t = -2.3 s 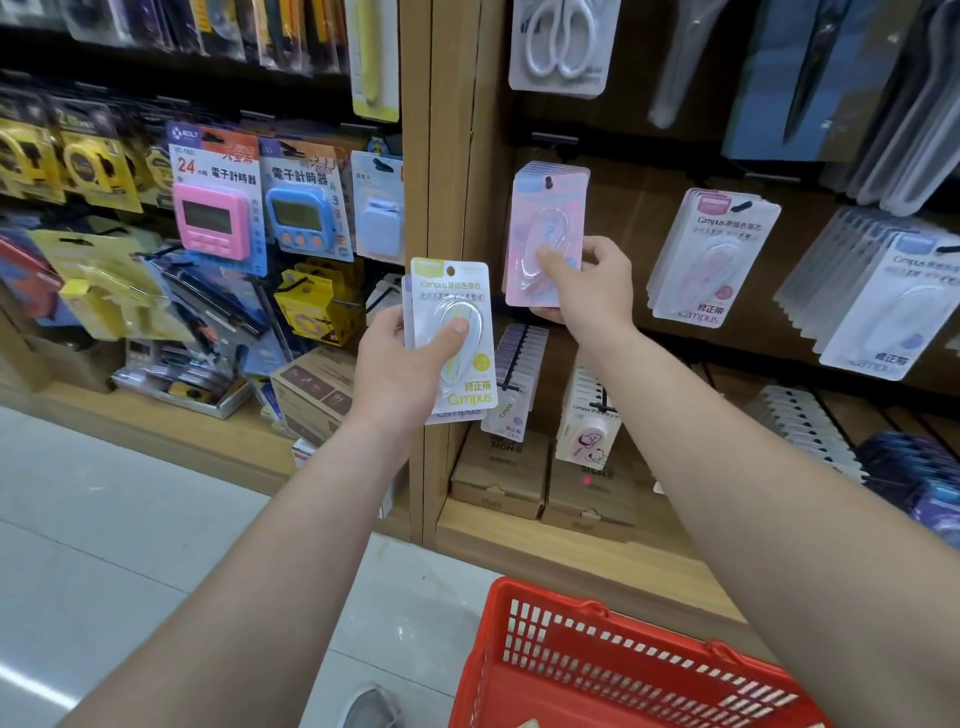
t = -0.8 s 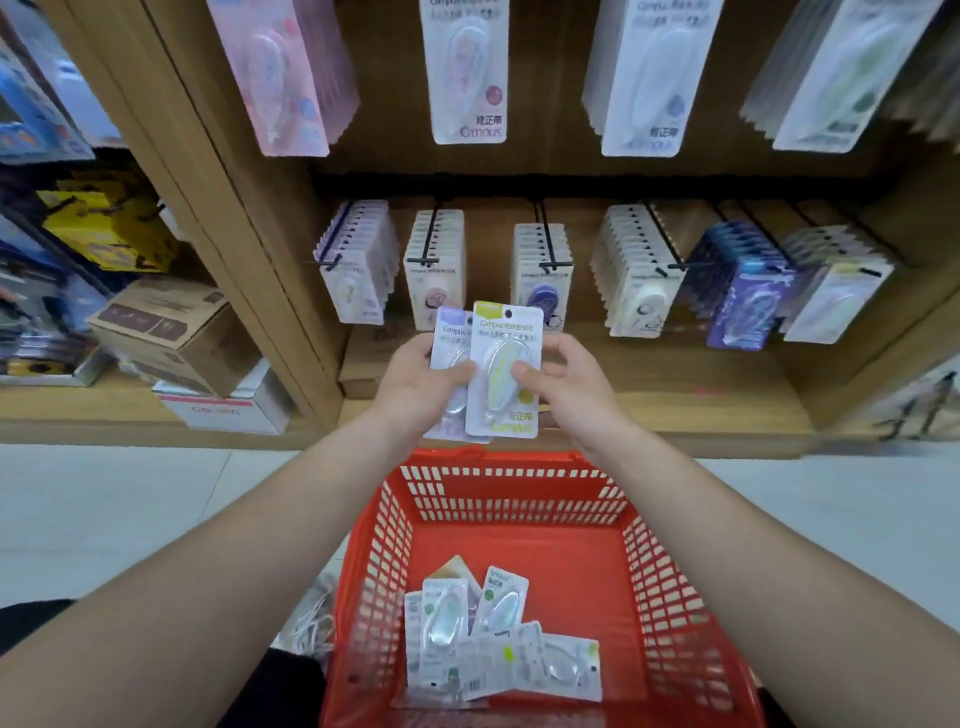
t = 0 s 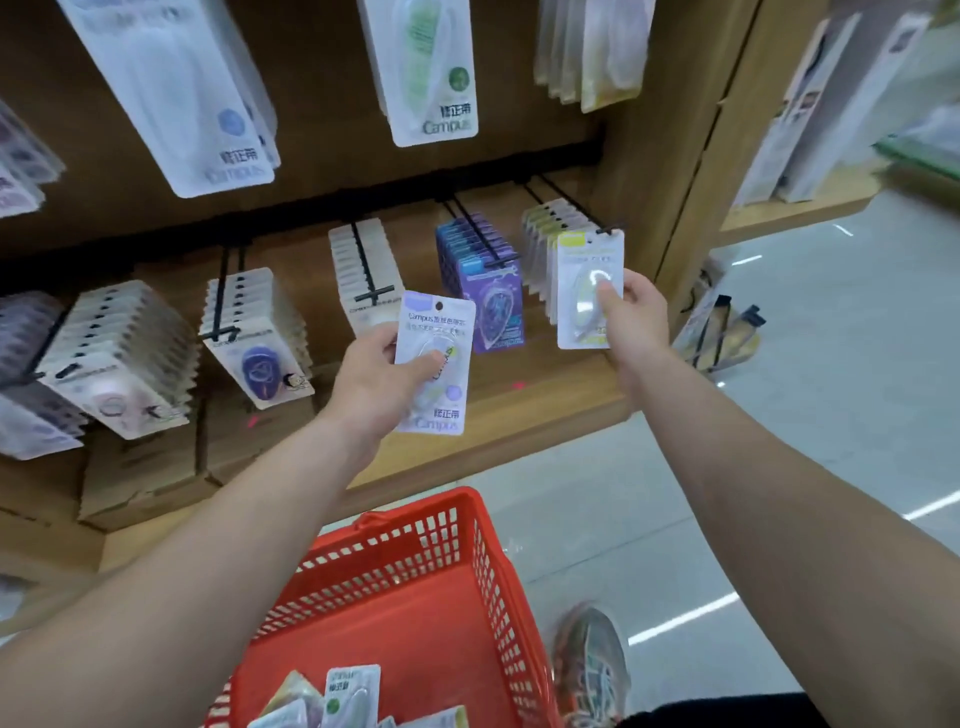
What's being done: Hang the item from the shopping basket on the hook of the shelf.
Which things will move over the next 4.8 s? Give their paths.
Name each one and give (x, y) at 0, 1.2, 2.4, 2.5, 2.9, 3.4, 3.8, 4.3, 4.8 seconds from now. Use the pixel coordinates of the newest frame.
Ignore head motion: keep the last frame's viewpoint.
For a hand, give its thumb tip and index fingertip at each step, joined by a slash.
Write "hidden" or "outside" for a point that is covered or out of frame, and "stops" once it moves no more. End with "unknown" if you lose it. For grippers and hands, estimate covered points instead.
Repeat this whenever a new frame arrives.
purple-label correction tape pack: (435, 365) (451, 355) (77, 481) (37, 465) outside (12, 440) stops
green-label correction tape pack: (351, 699) (351, 699) (351, 699) (351, 699) (351, 699) (351, 699) (351, 699) (351, 699) (356, 669)
left hand: (438, 357)/(439, 335) (455, 342)/(443, 330) outside outside outside outside outside/(233, 713) outside/(271, 687) (301, 715)/(280, 692)
right hand: (604, 284)/(595, 276) (577, 297)/(591, 302) (35, 495)/(48, 478) outside/(7, 454) outside (64, 542)/(93, 528) (343, 695)/(347, 674) outside/(364, 694) (357, 674)/(354, 656)

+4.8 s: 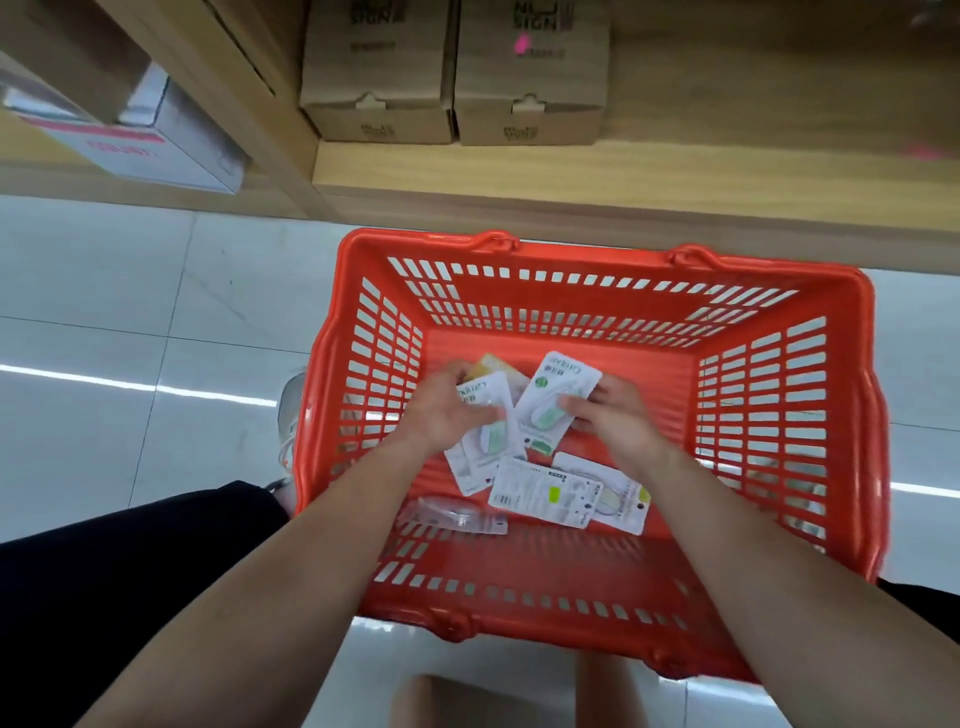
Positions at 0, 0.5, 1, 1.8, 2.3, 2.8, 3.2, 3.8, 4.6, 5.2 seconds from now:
green-label correction tape pack: (554, 401) (596, 386) (542, 432) (558, 418) (584, 427) (613, 400) (592, 369) (550, 373) (792, 28) outside
green-label correction tape pack: (489, 420) (495, 409) (498, 384) hidden hidden hidden hidden hidden (701, 480) outside
pink and yellow correction tape pack: (501, 372) (501, 372) (501, 372) (530, 362) (489, 380) (550, 421) (560, 426) (562, 414) (866, 170) (674, 71)
left hand: (498, 414)/(480, 385) (492, 376)/(466, 355) (541, 384)/(512, 373) (514, 377)/(506, 387) (485, 376)/(483, 369) (546, 434)/(534, 406) (572, 437)/(546, 401) (585, 389)/(559, 377) unknown
right hand: (558, 407)/(558, 389) (603, 360)/(595, 354) (530, 405)/(548, 400) (569, 434)/(584, 385) (590, 443)/(599, 415) (580, 429)/(589, 402) (576, 427)/(588, 386) (584, 404)/(571, 392) unknown

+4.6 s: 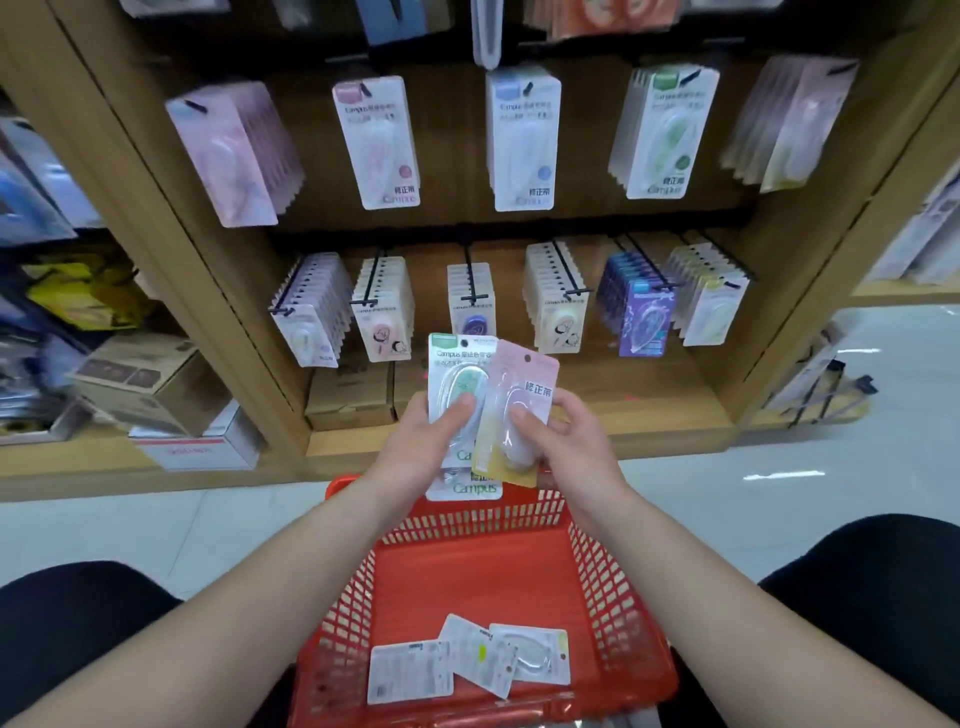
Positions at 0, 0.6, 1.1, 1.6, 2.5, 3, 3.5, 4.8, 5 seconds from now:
green-label correction tape pack: (459, 396) (409, 367) (450, 284) (635, 228) (682, 201) (677, 206) (688, 206) (675, 184) (690, 148)
green-label correction tape pack: (465, 488) (379, 353) (411, 266) (605, 198) (656, 171) (652, 176) (663, 174) (631, 166) (625, 192)
pink and yellow correction tape pack: (514, 414) (461, 384) (531, 260) (831, 127) (845, 118) (843, 124) (837, 125) (804, 110) (804, 110)
left hand: (476, 387)/(466, 388) (423, 363)/(407, 352) (458, 286)/(441, 261) (647, 229)/(627, 201) (700, 192)/(678, 174) (692, 197)/(674, 179) (704, 198)/(683, 178) (659, 162)/(646, 163) (631, 167)/(617, 157)
right hand: (510, 407)/(517, 394) (468, 403)/(467, 369) (544, 272)/(540, 273) (849, 143)/(830, 143) (865, 126)/(853, 129) (856, 134)/(860, 139) (846, 139)/(852, 146) (676, 197)/(686, 184) (696, 161)/(710, 137)

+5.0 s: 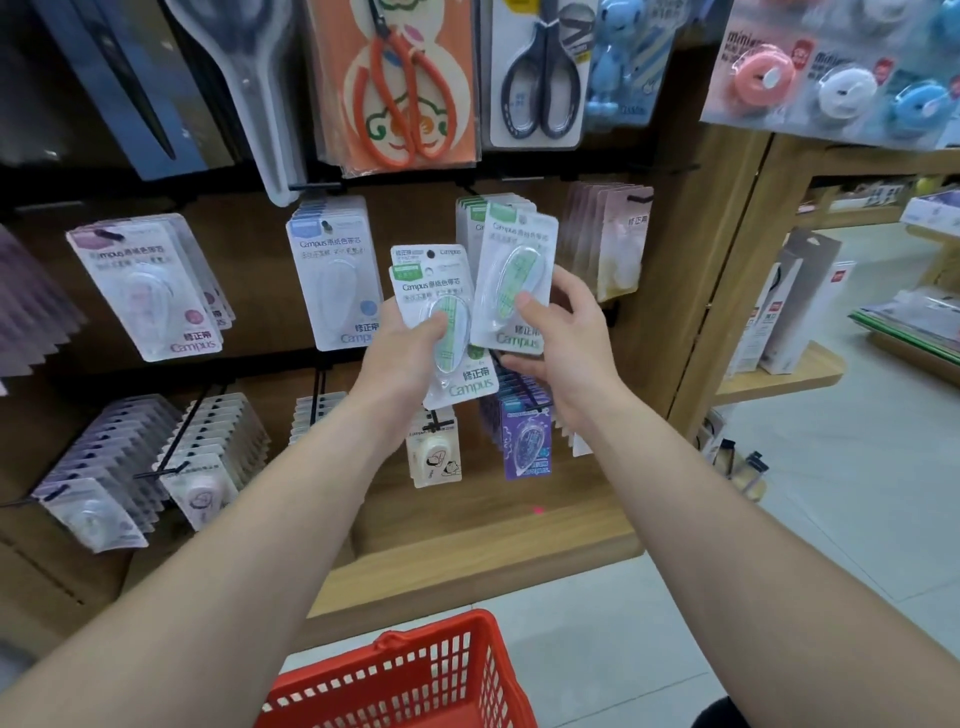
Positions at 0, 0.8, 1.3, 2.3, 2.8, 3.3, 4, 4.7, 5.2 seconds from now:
green-label correction tape pack: (513, 281) (514, 265) (496, 252) hidden hidden hidden hidden hidden hidden
green-label correction tape pack: (446, 333) (416, 329) (425, 331) (518, 267) (503, 264) stops
pink and yellow correction tape pack: (426, 254) (401, 252) (403, 253) (407, 317) (415, 329) (465, 335) (573, 283) (639, 252) (627, 252)
left hand: (447, 307)/(439, 291) (400, 307)/(394, 288) (410, 308)/(397, 289) (390, 317)/(380, 292) (405, 329)/(399, 305) (438, 348)/(424, 321) (401, 370)/(397, 342) (511, 326)/(508, 305) (461, 377)/(461, 358)
right hand: (519, 295)/(533, 268) (522, 272)/(540, 247) (507, 280)/(523, 278) (522, 264)/(539, 234) (449, 322)/(442, 300) (466, 347)/(456, 328) (590, 301)/(582, 292) (668, 258)/(659, 252) (585, 332)/(603, 329)

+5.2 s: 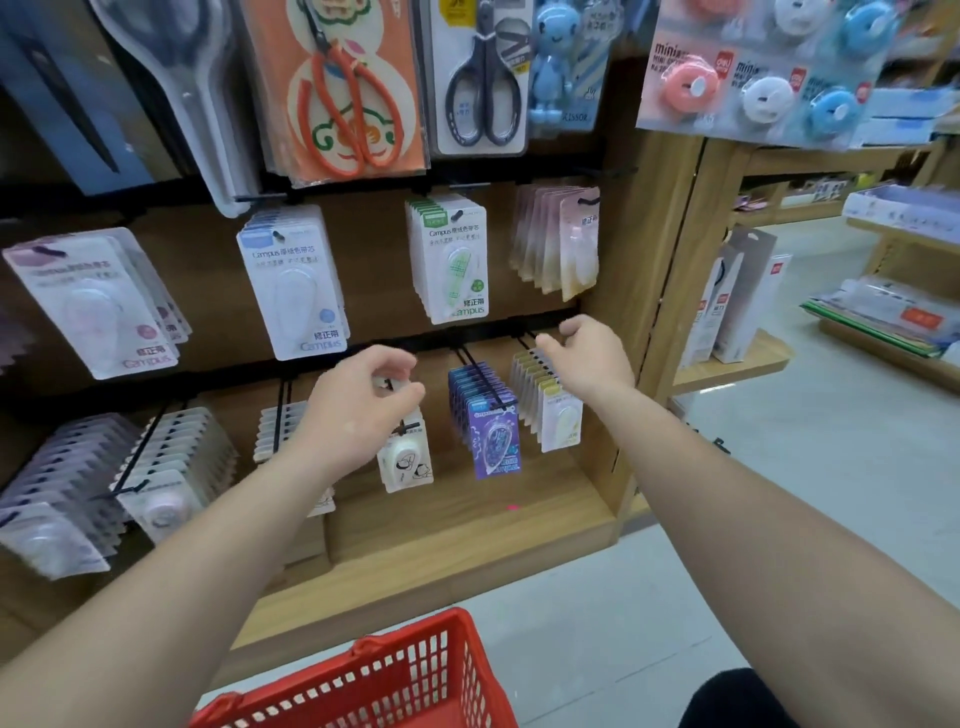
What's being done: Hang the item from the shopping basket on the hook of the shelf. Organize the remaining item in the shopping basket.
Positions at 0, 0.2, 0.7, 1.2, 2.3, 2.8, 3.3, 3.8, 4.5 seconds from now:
left hand: (419, 381)/(419, 361) (363, 475)/(364, 450) outside outside outside outside outside outside outside
right hand: (541, 331)/(560, 327) (483, 415)/(500, 408) outside/(365, 720) outside outside outside outside outside outside

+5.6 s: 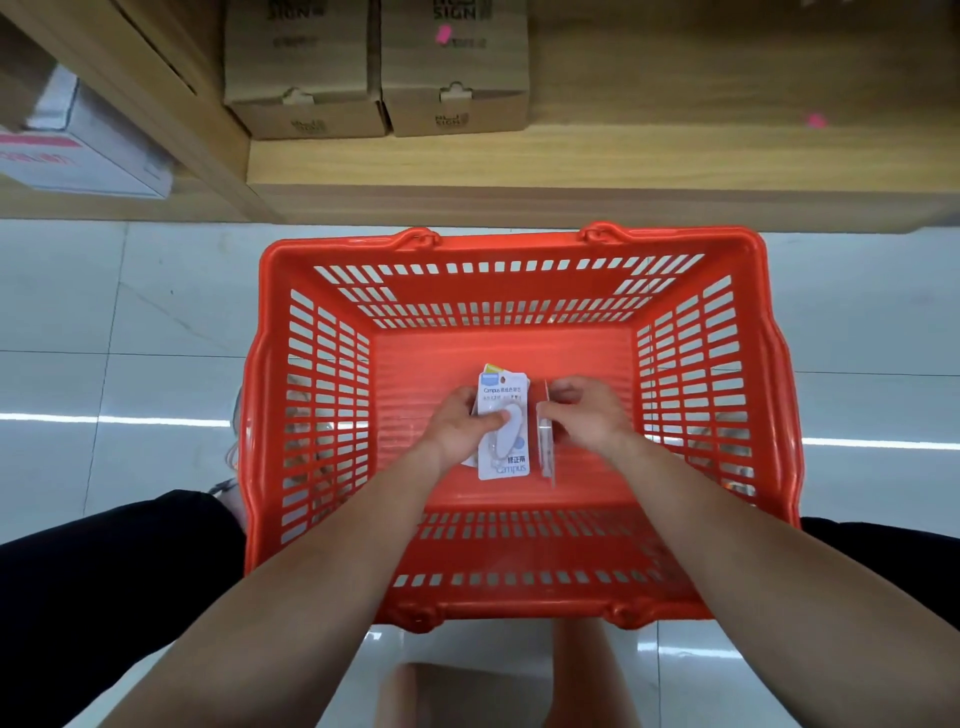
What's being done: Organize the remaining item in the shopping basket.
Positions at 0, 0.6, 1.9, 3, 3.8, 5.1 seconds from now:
blue-label correction tape pack with sticker: (502, 425) (508, 388) hidden hidden hidden hidden
blue-label correction tape pack: (546, 432) (560, 406) hidden hidden hidden hidden
yellow-label correction tape pack: (492, 369) (493, 313) hidden hidden hidden outside
left hand: (507, 416)/(496, 401) (515, 375)/(505, 359) unknown
right hand: (539, 407)/(542, 392) (540, 381)/(545, 364) unknown

